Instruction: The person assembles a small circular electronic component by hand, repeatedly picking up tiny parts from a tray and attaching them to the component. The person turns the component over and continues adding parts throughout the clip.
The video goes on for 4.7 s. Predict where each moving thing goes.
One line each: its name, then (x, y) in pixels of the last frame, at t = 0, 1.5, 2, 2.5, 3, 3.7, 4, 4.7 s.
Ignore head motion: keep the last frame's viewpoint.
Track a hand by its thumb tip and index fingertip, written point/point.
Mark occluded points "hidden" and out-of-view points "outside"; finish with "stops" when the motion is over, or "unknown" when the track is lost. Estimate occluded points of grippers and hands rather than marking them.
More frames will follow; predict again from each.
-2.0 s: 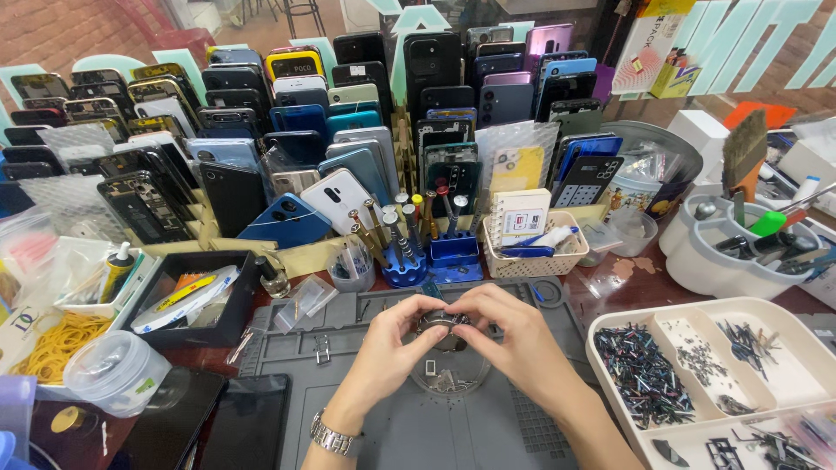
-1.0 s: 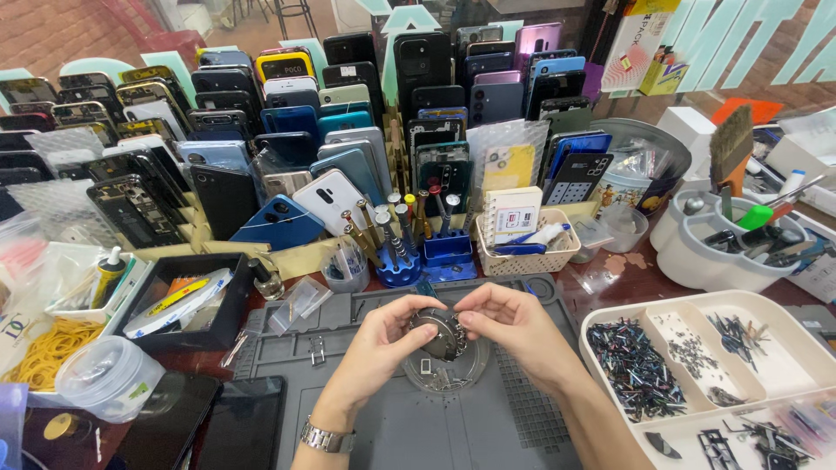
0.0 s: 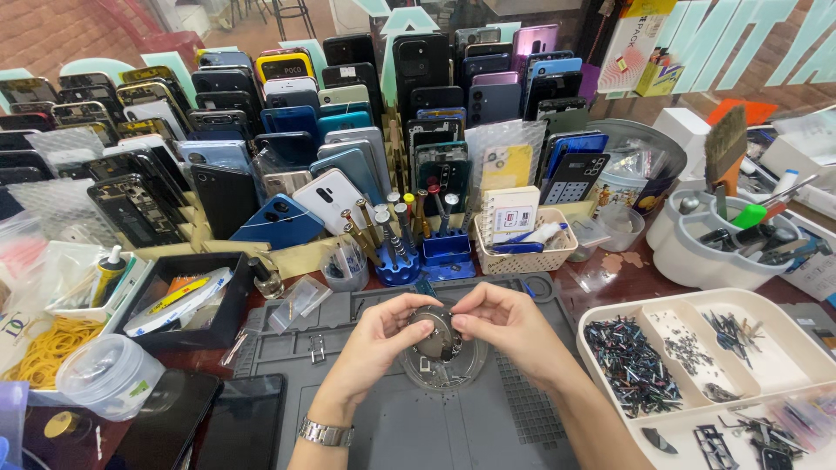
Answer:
round metal disc covered with tiny screws: (435, 334) (437, 357) (444, 355) (451, 362) stops
left hand: (431, 324)/(442, 307) (440, 388)/(439, 358) (456, 382)/(449, 348) (467, 363)/(459, 348) (445, 315)/(440, 318) (684, 349)/(673, 342) (674, 346)/(672, 344) (687, 350)/(686, 331)
right hand: (457, 320)/(456, 315) (464, 306)/(463, 303) (467, 302)/(466, 298) (470, 301)/(468, 296) (455, 311)/(453, 306) (700, 346)/(693, 344) (692, 354)/(688, 348) (698, 351)/(696, 340)

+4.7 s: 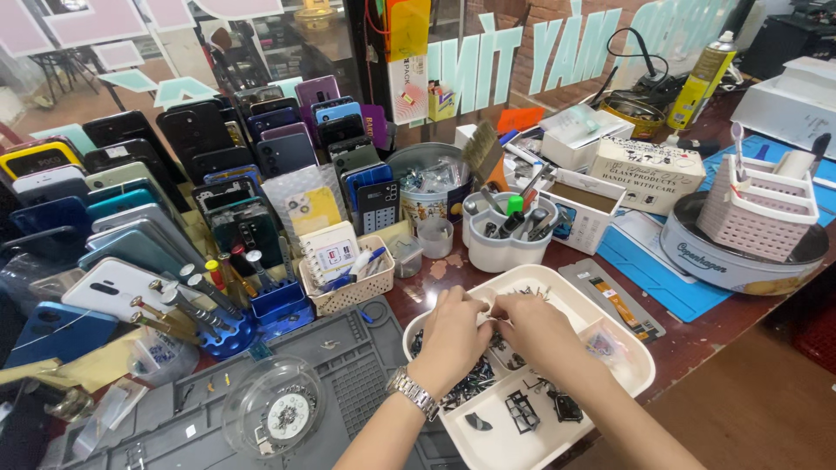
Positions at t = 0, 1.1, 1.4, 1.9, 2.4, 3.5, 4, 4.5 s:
round metal disc covered with tiny screws: (289, 415) (296, 408) (288, 415) (268, 383) (278, 378) (256, 379) (266, 388) (282, 397)
left hand: (490, 326)/(488, 309) (304, 431)/(295, 386) (298, 416)/(289, 388) (261, 373)/(269, 354) (262, 373)/(269, 355) (249, 377)/(262, 348) (263, 384)/(268, 362) (276, 393)/(274, 370)
right hand: (499, 323)/(498, 314) (301, 400)/(295, 381) (293, 399)/(290, 380) (278, 377)/(281, 358) (278, 380)/(278, 369) (251, 367)/(247, 341) (273, 355)/(266, 349) (286, 355)/(280, 350)

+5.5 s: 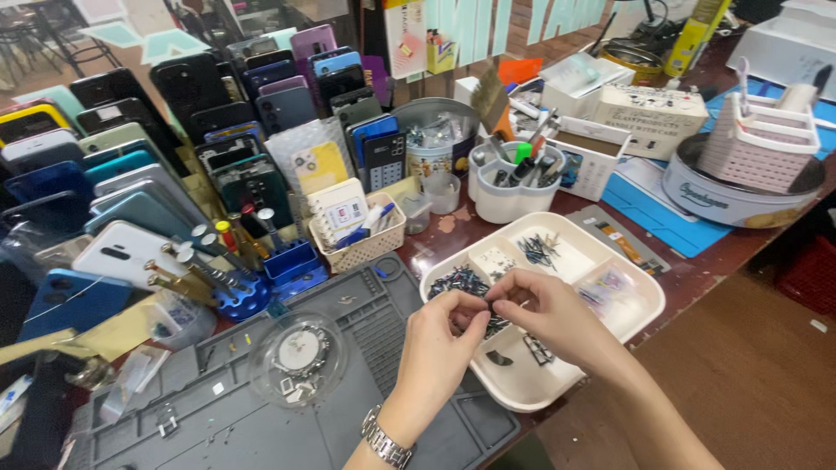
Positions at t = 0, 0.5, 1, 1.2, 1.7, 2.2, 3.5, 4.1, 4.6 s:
round metal disc covered with tiny screws: (300, 350) (300, 350) (300, 350) (315, 337) (300, 336) (288, 337) (285, 339) stops
small flat black part: (489, 305) (495, 327) (502, 348) stops
left hand: (484, 319)/(481, 311) (501, 360)/(498, 351) (363, 332)/(356, 327) (316, 347)/(292, 325) (298, 339)/(290, 308) (274, 330)/(289, 319) (276, 338)/(283, 321) (275, 344)/(282, 326) (287, 348)/(284, 334)
right hand: (496, 308)/(493, 307) (512, 350)/(511, 343) (384, 339)/(387, 328) (341, 331)/(342, 322) (303, 292)/(295, 288) (281, 327)/(270, 304) (293, 314)/(287, 314) (298, 319)/(291, 319) (297, 327)/(295, 325)

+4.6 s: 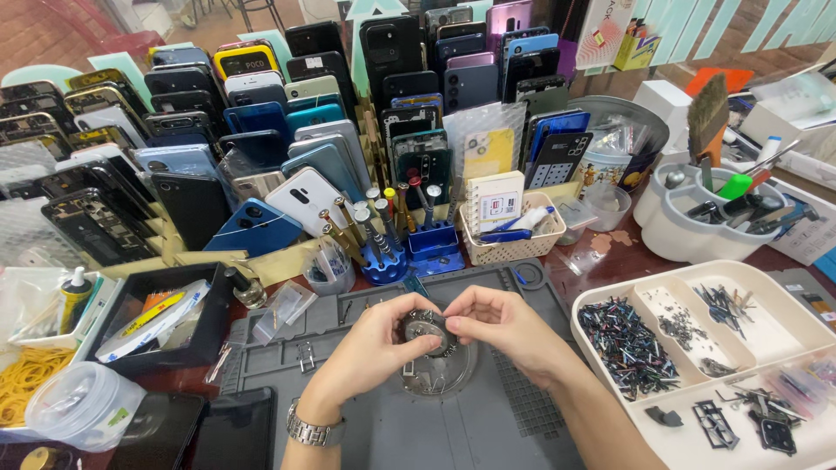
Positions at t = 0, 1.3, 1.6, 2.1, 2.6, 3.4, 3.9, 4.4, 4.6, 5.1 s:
round metal disc covered with tiny screws: (427, 334) (437, 348) (436, 351) (435, 355) (435, 355) (435, 355) (435, 355) (435, 355) (437, 355) (442, 352)
left hand: (440, 343)/(437, 327) (441, 353)/(439, 318) (522, 335)/(511, 317) (697, 325)/(683, 317) (683, 337)/(677, 332) (672, 332)/(677, 331) (604, 316)/(599, 305) (411, 302)/(412, 293) (430, 355)/(419, 329) (443, 384)/(433, 330)
right hand: (451, 325)/(447, 320) (504, 309)/(492, 305) (598, 309)/(585, 300) (701, 322)/(685, 314) (697, 337)/(689, 326) (694, 338)/(690, 334) (609, 321)/(614, 313) (457, 316)/(451, 308) (448, 317)/(438, 311) (449, 310)/(441, 305)

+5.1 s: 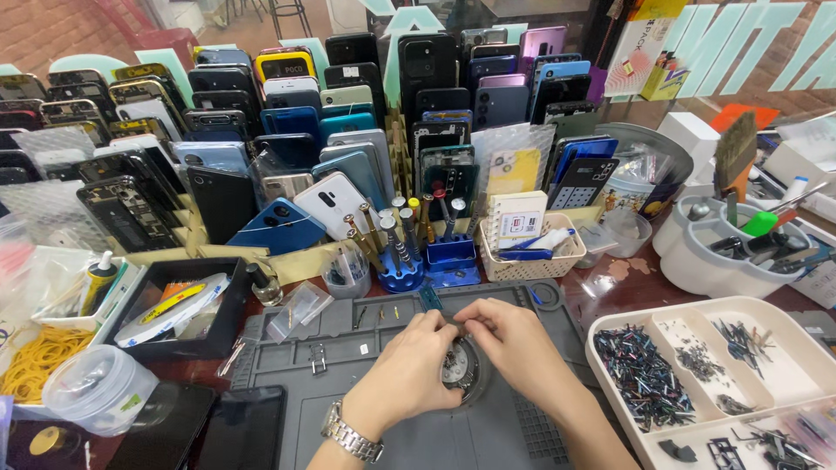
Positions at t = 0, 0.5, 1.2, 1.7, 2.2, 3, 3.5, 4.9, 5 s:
round metal disc covered with tiny screws: (456, 363) (449, 344) (454, 324) (455, 320) (454, 318) (457, 318) (451, 310) stops
left hand: (458, 395)/(451, 340) (455, 374)/(455, 323) (442, 304)/(469, 309) (459, 322)/(467, 298) (458, 316)/(463, 299) (456, 309)/(469, 297) (450, 300)/(460, 293) stops
right hand: (469, 322)/(460, 316) (479, 332)/(478, 311) (488, 305)/(478, 290) (481, 310)/(477, 301) (486, 306)/(480, 301) (491, 302)/(480, 295) (477, 303)/(477, 295) (486, 302)/(479, 295) (487, 302)/(480, 295)

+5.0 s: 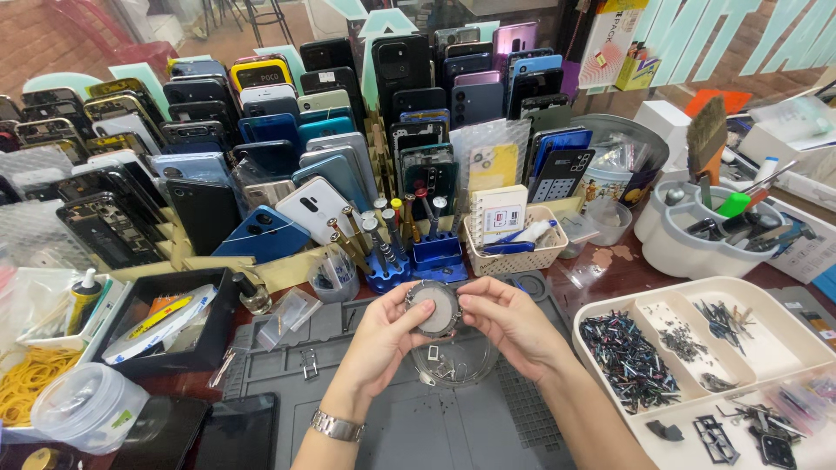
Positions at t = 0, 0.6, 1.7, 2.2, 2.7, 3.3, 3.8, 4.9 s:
round metal disc covered with tiny screws: (432, 309) (428, 304) (458, 345) (460, 346) (460, 346) (460, 346) (460, 346) (462, 337)
left hand: (429, 301)/(439, 289) (424, 296)/(433, 283) (461, 345)/(455, 316) (474, 335)/(471, 317) (676, 326)/(672, 320) (674, 333)/(680, 331) (691, 336)/(678, 330) (455, 361)/(455, 292)
right hand: (467, 298)/(461, 293) (465, 295)/(459, 290) (470, 292)/(464, 286) (486, 309)/(477, 304) (683, 323)/(675, 316) (696, 330)/(678, 325) (695, 325)/(683, 316) (465, 355)/(461, 314)

